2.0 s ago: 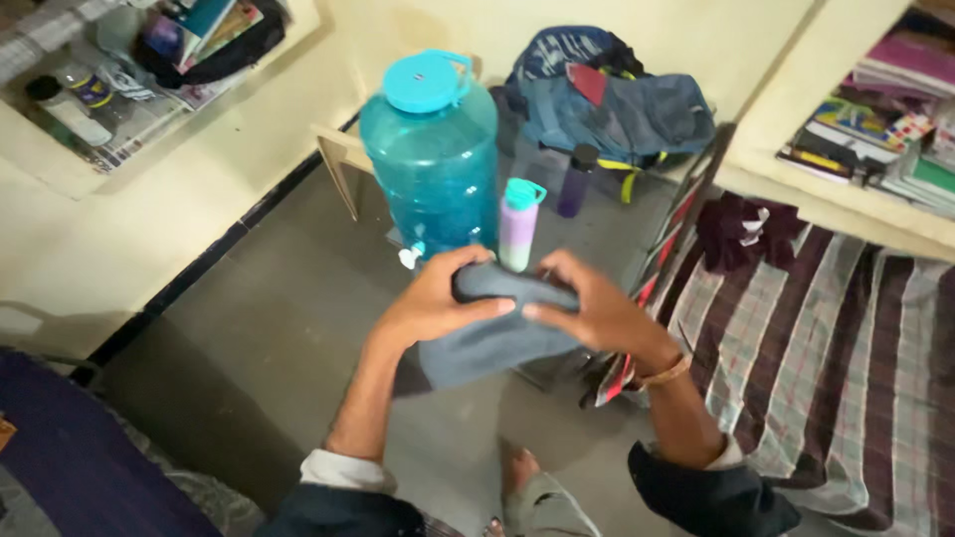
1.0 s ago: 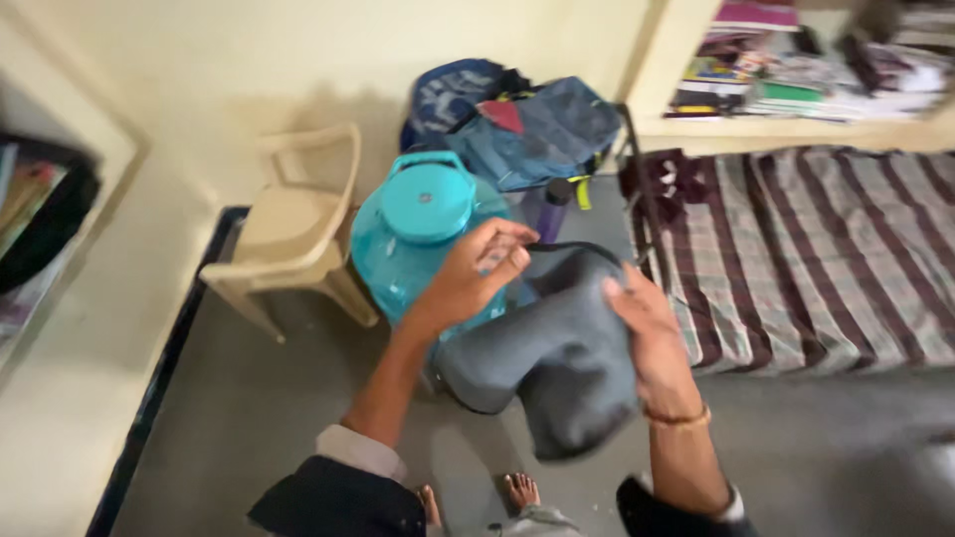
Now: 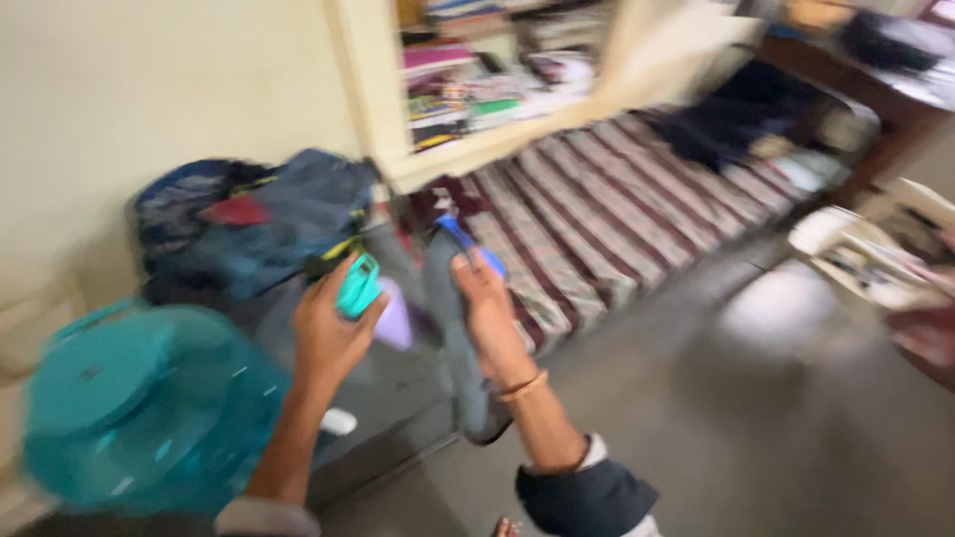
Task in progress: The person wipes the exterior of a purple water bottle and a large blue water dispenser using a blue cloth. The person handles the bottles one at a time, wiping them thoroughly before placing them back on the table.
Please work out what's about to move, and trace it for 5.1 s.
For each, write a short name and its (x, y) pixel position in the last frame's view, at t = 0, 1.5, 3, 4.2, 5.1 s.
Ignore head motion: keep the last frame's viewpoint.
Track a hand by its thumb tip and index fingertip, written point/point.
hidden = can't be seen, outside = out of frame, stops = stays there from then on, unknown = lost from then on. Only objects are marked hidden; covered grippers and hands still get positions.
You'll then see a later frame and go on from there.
blue and gray cloth: (463, 321) outside outside outside outside
lilac water bottle with teal lid: (379, 304) outside outside outside outside
left hand: (387, 298)/(356, 255) outside outside outside outside
right hand: (458, 257)/(463, 244) outside outside outside outside

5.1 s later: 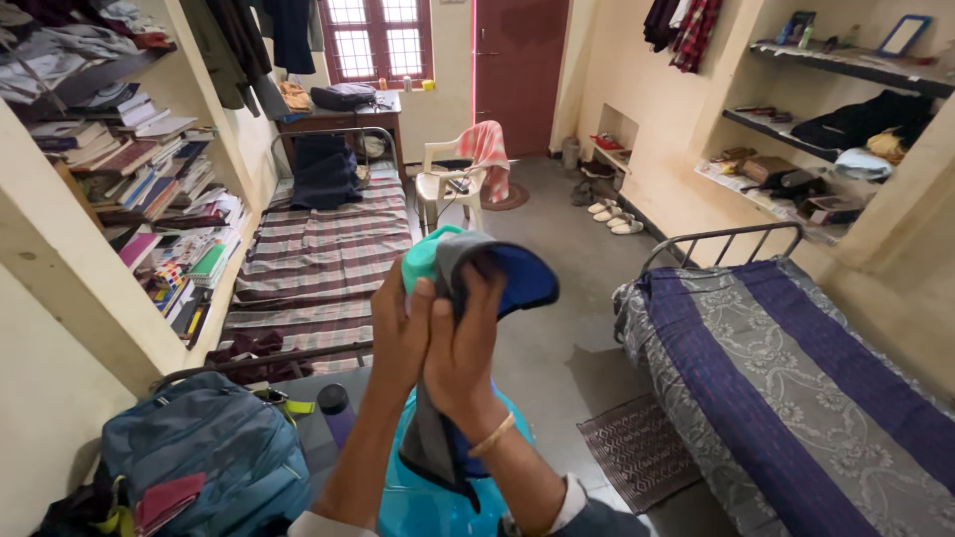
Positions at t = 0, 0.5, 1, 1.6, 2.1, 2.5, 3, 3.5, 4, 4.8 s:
blue and gray cloth: (455, 351) (459, 403) (477, 391) (479, 363) (466, 346) (449, 350) (457, 405) (475, 439) (466, 422) (494, 400)
lilac water bottle with teal lid: (433, 291) (437, 317) (444, 309) (438, 315) (431, 299) (426, 306) (447, 307) (453, 321) (444, 310) (465, 331)
left hand: (428, 277)/(437, 263) (432, 288)/(430, 263) (400, 286)/(427, 271) (430, 300)/(418, 267) (387, 292)/(421, 265) (403, 302)/(415, 266) (425, 300)/(430, 285) (395, 301)/(448, 283) (401, 302)/(437, 284) (491, 368)/(481, 328)
right hand: (444, 311)/(463, 275) (439, 381)/(486, 342) (433, 411)/(432, 385) (453, 374)/(461, 341) (434, 314)/(442, 277) (448, 300)/(457, 247) (454, 355)/(474, 315) (446, 410)/(459, 377) (429, 379)/(425, 337) (508, 214)/(441, 257)

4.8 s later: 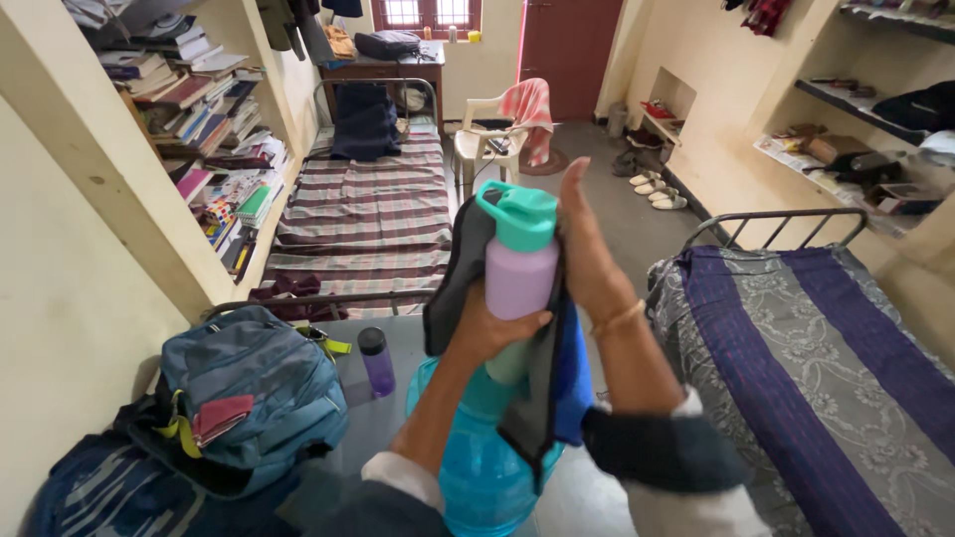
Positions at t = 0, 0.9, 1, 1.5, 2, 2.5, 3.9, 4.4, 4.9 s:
blue and gray cloth: (546, 351) (531, 335) (530, 341) (544, 320) (511, 339) (538, 333) (516, 363) (519, 360) (502, 353)
lilac water bottle with teal lid: (519, 283) (494, 278) (498, 281) (493, 296) (491, 275) (482, 287) (498, 289) (493, 286) (489, 275)
left hand: (543, 321)/(535, 282) (525, 291)/(495, 267) (519, 298)/(499, 274) (529, 340)/(500, 255) (503, 303)/(482, 270) (506, 338)/(491, 282) (477, 290)/(495, 275) (508, 314)/(498, 277) (476, 301)/(486, 274)
right hand: (583, 165)/(504, 206) (478, 251)/(497, 223) (478, 253)/(477, 222) (513, 282)/(470, 245) (464, 225)/(502, 202) (526, 274)/(445, 218) (490, 266)/(475, 228) (481, 274)/(480, 225) (466, 268)/(468, 219)

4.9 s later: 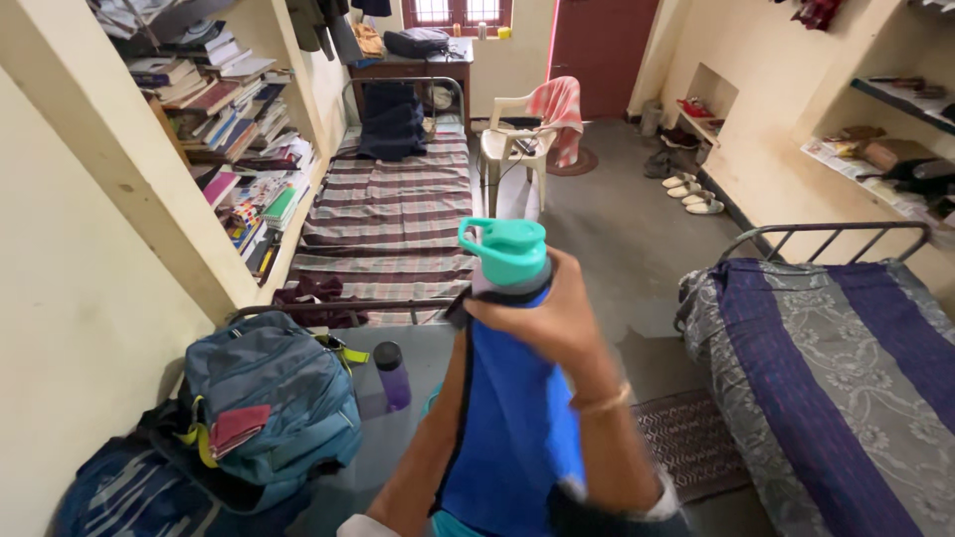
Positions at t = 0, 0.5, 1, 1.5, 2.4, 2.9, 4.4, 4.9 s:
blue and gray cloth: (510, 403) (531, 421) (520, 434) (534, 430) (527, 444) (544, 450) (530, 443) (529, 423)
lilac water bottle with teal lid: (504, 303) (497, 320) (505, 314) (513, 322) (515, 320) (506, 323) (519, 325) (515, 315)
left hand: (489, 331)/(501, 300) (527, 372)/(513, 311) (469, 331)/(498, 318) (513, 359)/(518, 324) (478, 355)/(500, 343) (529, 417)/(525, 346) (510, 347)/(479, 289) (513, 293)/(506, 260)
right hand: (474, 310)/(480, 252) (527, 347)/(465, 278) (466, 331)/(552, 290) (541, 334)/(484, 268) (487, 359)/(535, 317) (542, 379)/(477, 319) (556, 359)/(576, 301) (521, 378)/(571, 336)

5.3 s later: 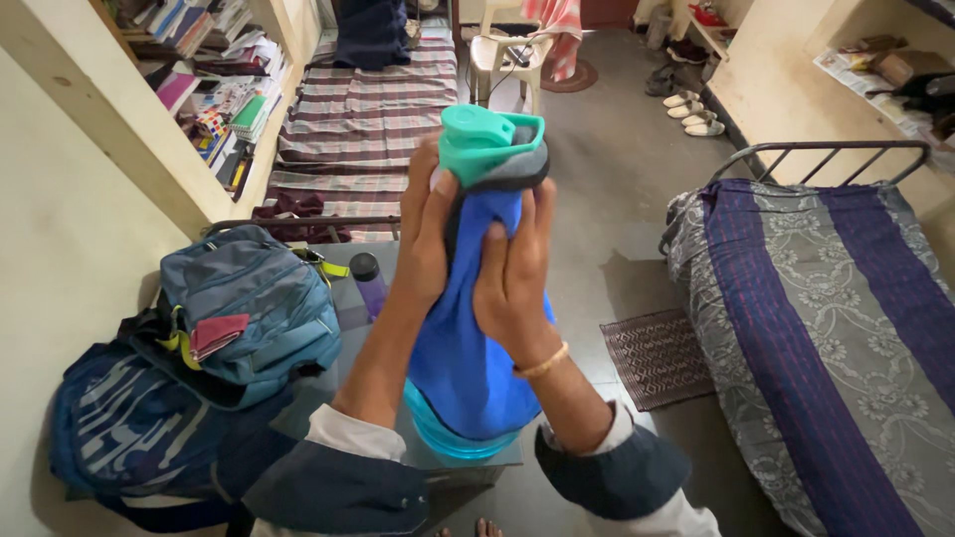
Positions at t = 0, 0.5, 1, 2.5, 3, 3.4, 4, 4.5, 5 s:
blue and gray cloth: (477, 306) (483, 341) (480, 335) (482, 344) (480, 334) (508, 339) (506, 358) (502, 346) (499, 348)
lilac water bottle with teal lid: (480, 201) (483, 212) (475, 211) (459, 210) (456, 212) (466, 214) (475, 228) (459, 202) (458, 205)
left hand: (445, 175)/(473, 144) (445, 171)/(475, 145) (434, 160)/(471, 132) (512, 199)/(460, 153) (506, 211)/(472, 161) (505, 206)/(468, 153) (456, 201)/(463, 155) (461, 228)/(453, 186) (453, 237)/(459, 195)
right hand: (497, 234)/(513, 186) (482, 282)/(484, 232) (484, 261)/(497, 225) (482, 294)/(511, 256) (495, 245)/(491, 212) (511, 273)/(509, 238) (516, 289)/(509, 273) (498, 289)/(501, 267) (475, 300)/(487, 269)

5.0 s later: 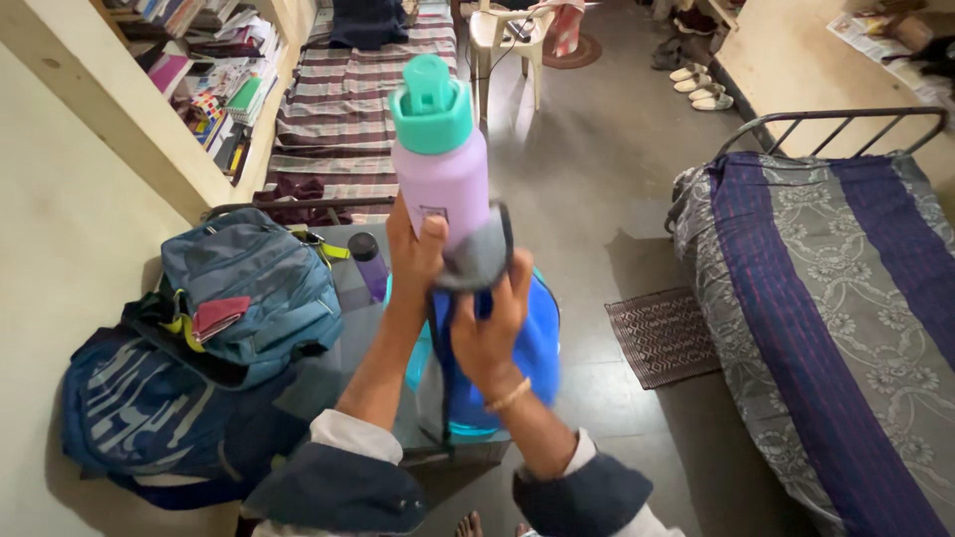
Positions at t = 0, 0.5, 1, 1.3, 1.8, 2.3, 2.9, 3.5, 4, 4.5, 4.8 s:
blue and gray cloth: (489, 328) (474, 302) (489, 346) (486, 306) (483, 287) (481, 324) (501, 345) (488, 334) (479, 333) (481, 336) (470, 314)
lilac water bottle with teal lid: (445, 186) (448, 190) (449, 203) (446, 196) (437, 192) (450, 204) (448, 215) (456, 213) (404, 179) (405, 179) (382, 171)
left hand: (440, 218)/(446, 177) (418, 211)/(419, 162) (434, 235)/(427, 191) (424, 225)/(427, 173) (390, 214)/(433, 184) (404, 239)/(432, 211) (391, 228)/(434, 201) (395, 231)/(427, 209) (449, 237)/(433, 225) (398, 202)/(441, 197) (402, 217)/(438, 202)
right hand: (465, 281)/(476, 250) (495, 203)/(511, 155) (465, 321)/(479, 275) (486, 261)/(506, 208) (479, 240)/(510, 184) (475, 282)/(506, 214) (462, 316)/(473, 266) (462, 292)/(498, 238) (475, 281)/(477, 247) (453, 300)/(430, 264) (433, 226)/(436, 192)

